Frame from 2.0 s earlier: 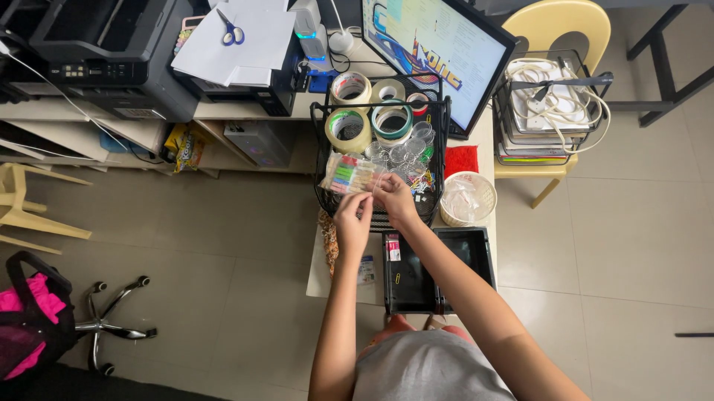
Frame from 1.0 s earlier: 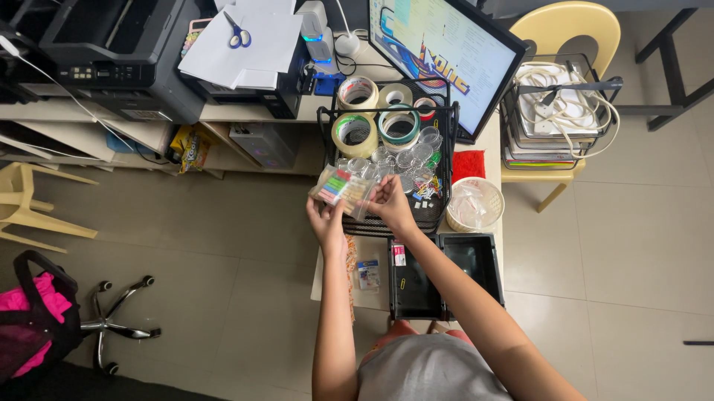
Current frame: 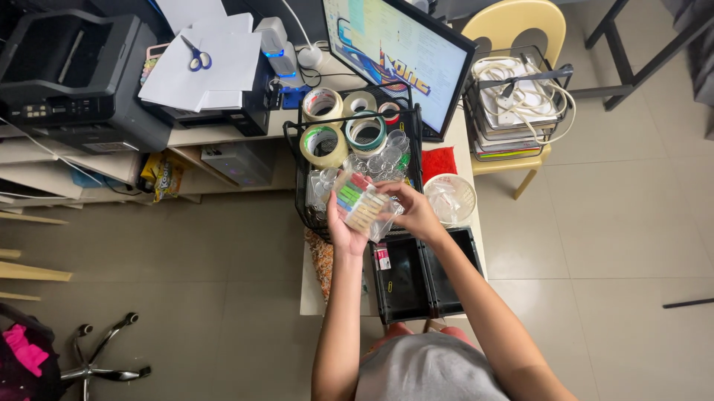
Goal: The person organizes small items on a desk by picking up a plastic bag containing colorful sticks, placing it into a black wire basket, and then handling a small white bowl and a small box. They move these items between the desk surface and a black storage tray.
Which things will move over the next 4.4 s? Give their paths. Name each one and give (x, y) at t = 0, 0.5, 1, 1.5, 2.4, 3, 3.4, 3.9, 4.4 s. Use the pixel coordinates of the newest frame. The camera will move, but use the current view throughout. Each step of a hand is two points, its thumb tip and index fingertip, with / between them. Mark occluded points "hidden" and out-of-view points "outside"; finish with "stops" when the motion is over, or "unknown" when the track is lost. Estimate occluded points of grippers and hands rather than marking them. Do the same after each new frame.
clear bag of colorful sticks: (360, 202) (368, 202) (368, 198) (372, 194) (380, 183) (372, 183) (380, 188) stops
left hand: (331, 193)/(342, 171) (329, 192)/(362, 176) (345, 183)/(361, 167) (357, 182)/(369, 164) (365, 183)/(362, 160) (362, 177)/(363, 162) (360, 173)/(371, 156) (356, 173)/(367, 166) (355, 167)/(358, 165)
right hand: (377, 219)/(378, 193) (387, 218)/(382, 205) (393, 215)/(380, 198) (396, 208)/(391, 195) (387, 222)/(384, 213) (389, 209)/(382, 190) (396, 213)/(394, 207) (394, 207)/(387, 199) (392, 209)/(391, 202)

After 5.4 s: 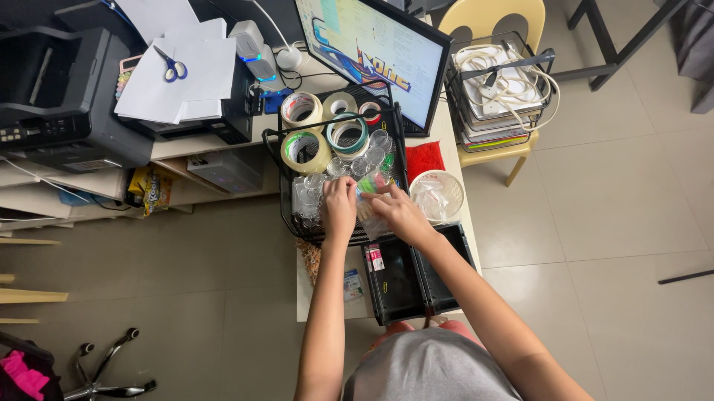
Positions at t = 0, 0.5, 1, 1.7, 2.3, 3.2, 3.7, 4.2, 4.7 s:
clear bag of colorful sticks: (370, 198) (372, 199) (372, 198) (366, 196) (363, 200) (380, 220) (384, 226) (370, 228) (355, 232)
left hand: (355, 185)/(351, 185) (358, 189)/(356, 185) (352, 187)/(349, 176) (364, 202)/(363, 192) (358, 203)/(359, 192) (368, 207)/(370, 204) (374, 215)/(372, 211) (359, 214)/(358, 209) (345, 216)/(345, 211)
right hand: (381, 213)/(381, 210) (379, 215)/(378, 208) (382, 216)/(377, 209) (388, 187)/(385, 189) (383, 200)/(386, 177) (384, 212)/(387, 204) (385, 219)/(389, 214) (369, 218)/(372, 211) (353, 219)/(355, 214)

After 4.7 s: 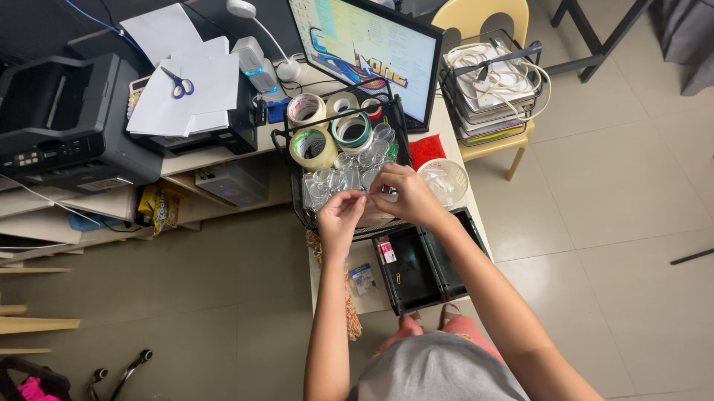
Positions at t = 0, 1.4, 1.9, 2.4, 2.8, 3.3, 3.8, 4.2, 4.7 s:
clear bag of colorful sticks: (375, 212) (369, 210) (370, 215) (375, 215) (378, 216) (384, 221) (393, 225) (405, 242) (411, 254)
left hand: (363, 199)/(362, 194) (359, 196)/(359, 193) (366, 202)/(364, 200) (370, 206)/(367, 202) (373, 208)/(371, 203) (380, 211)/(377, 208) (379, 216)/(378, 214) (388, 224)/(385, 211) (399, 238)/(388, 225)
right hand: (373, 198)/(375, 192) (372, 201)/(373, 191) (375, 201)/(373, 195) (383, 202)/(384, 198) (385, 206)/(386, 201) (391, 210)/(393, 205) (408, 216)/(410, 212) (419, 223)/(421, 214) (423, 231)/(428, 209)

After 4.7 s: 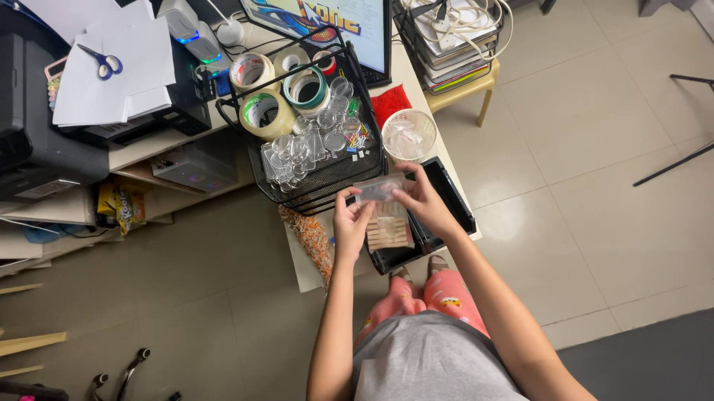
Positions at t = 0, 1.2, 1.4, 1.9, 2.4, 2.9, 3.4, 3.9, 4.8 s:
clear bag of colorful sticks: (386, 217) (383, 227) (390, 221) (410, 211) (418, 186) (413, 191) (416, 188) (420, 196) (420, 196)
left hand: (372, 203)/(359, 191) (368, 213)/(371, 201) (375, 212)/(387, 207) (402, 207)/(410, 206) (417, 205)/(406, 191) (420, 208)/(413, 194) (419, 211)/(416, 202) (416, 172)/(412, 161) (412, 153)/(410, 154)
right hand: (394, 192)/(396, 168) (403, 247)/(386, 215) (401, 220)/(398, 205) (421, 202)/(427, 190) (427, 183)/(432, 169) (420, 194)/(423, 182) (426, 206)/(421, 197) (434, 159)/(428, 143) (411, 167)/(400, 158)

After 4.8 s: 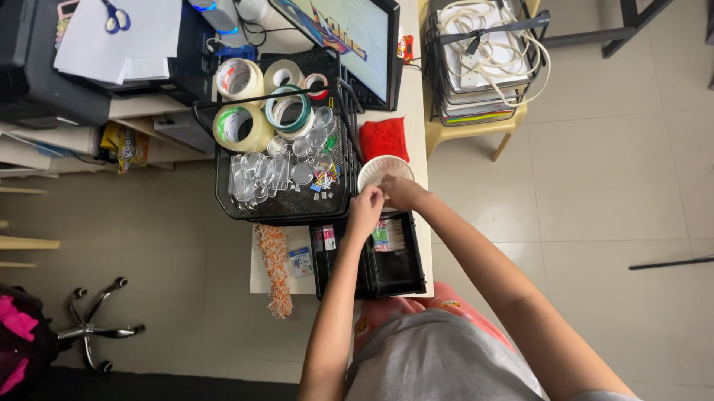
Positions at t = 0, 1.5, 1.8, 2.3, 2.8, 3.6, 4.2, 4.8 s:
bunch of empty clear plastic bags: (384, 182) (381, 180) (378, 176) (380, 169) (385, 163) (389, 171) (392, 176) (396, 177)
left hand: (381, 193)/(379, 193) (377, 180)/(375, 171) (383, 174)/(366, 161) (365, 180)/(361, 167) (382, 187)/(376, 172) (392, 197)/(388, 178) (400, 187)/(392, 174) (394, 185)/(389, 174)
right hand: (383, 203)/(375, 189) (392, 198)/(371, 162) (374, 182)/(362, 154) (387, 156)/(388, 141) (389, 156)/(394, 142) (397, 167)/(396, 152) (397, 174)/(399, 159) (402, 180)/(401, 163)

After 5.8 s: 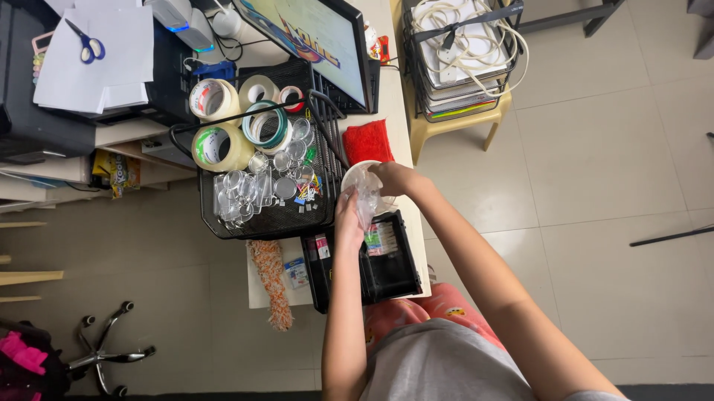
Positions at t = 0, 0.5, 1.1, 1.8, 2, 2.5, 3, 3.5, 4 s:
bunch of empty clear plastic bags: (364, 200) (366, 191) (362, 194) (375, 214) (376, 212) (379, 213) (374, 190) (371, 188) (365, 187)
left hand: (354, 190)/(356, 183) (348, 191)/(353, 182) (345, 198)/(345, 183) (358, 193)/(354, 185) (360, 193)/(356, 182) (361, 191)/(371, 180) (351, 188)/(352, 175) (353, 186)/(352, 171) (360, 192)/(353, 180)
right hand: (384, 198)/(368, 171) (386, 194)/(379, 181) (389, 183)/(385, 165) (378, 195)/(380, 188) (373, 196)/(373, 181) (373, 202)/(373, 195) (391, 184)/(387, 181) (382, 182)/(379, 176) (367, 189)/(369, 175)

